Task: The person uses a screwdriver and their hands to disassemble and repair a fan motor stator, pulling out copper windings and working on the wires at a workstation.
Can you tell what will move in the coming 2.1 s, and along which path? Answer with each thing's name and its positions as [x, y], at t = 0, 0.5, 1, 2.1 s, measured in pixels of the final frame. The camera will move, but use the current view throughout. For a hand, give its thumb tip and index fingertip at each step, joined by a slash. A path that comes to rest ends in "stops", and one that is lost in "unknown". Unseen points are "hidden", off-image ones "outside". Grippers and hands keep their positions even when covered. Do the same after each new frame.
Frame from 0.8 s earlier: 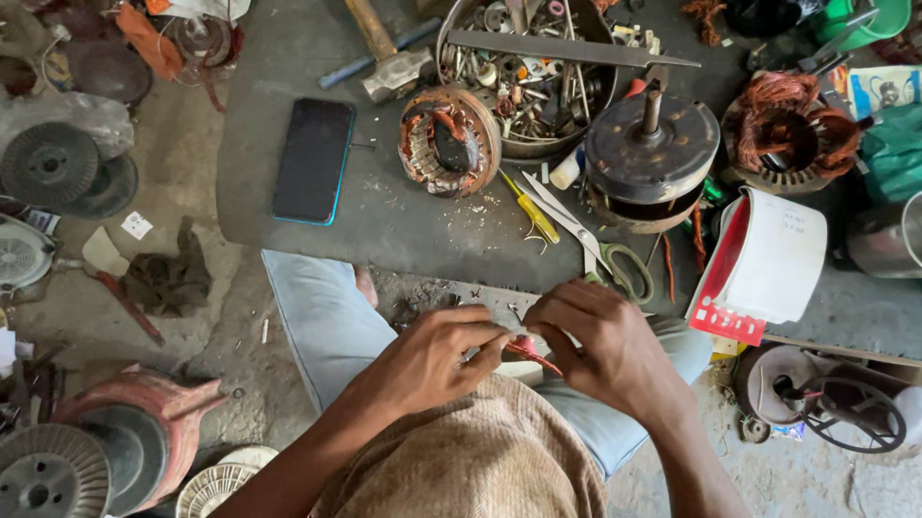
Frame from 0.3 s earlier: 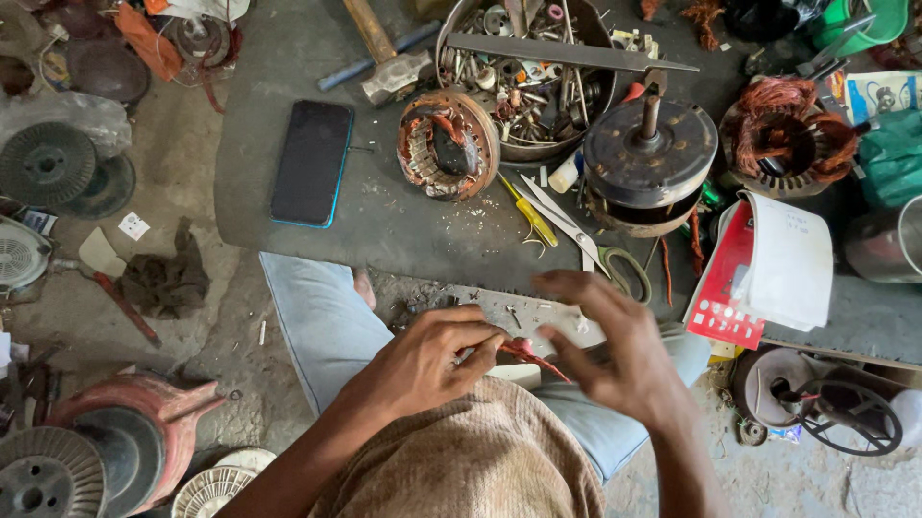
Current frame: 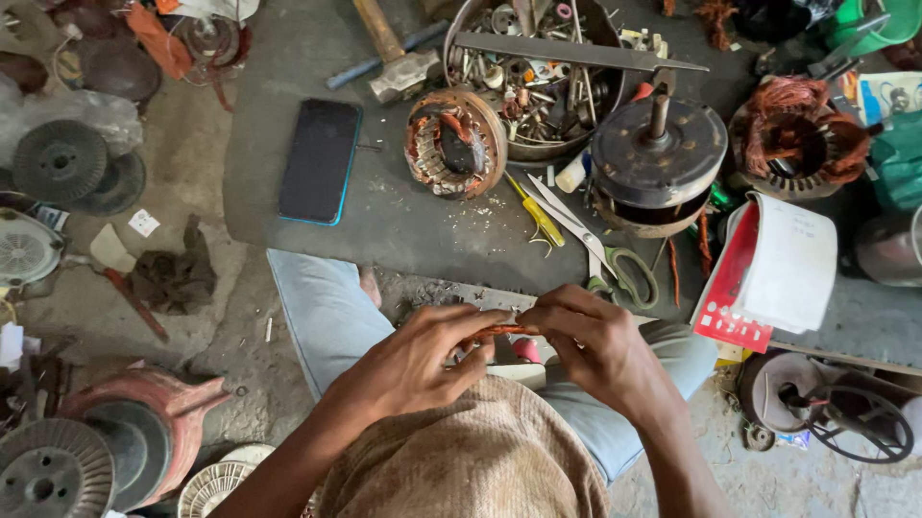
twisted copper wire bundle: [504, 331] [492, 320] [536, 338] hidden
left hand: [485, 348]/[505, 323] [482, 355]/[491, 315] [488, 348]/[491, 350] [480, 337]/[473, 339]
right hand: [545, 335]/[522, 318] [551, 341]/[505, 312] [509, 354]/[493, 355] [512, 349]/[492, 302]

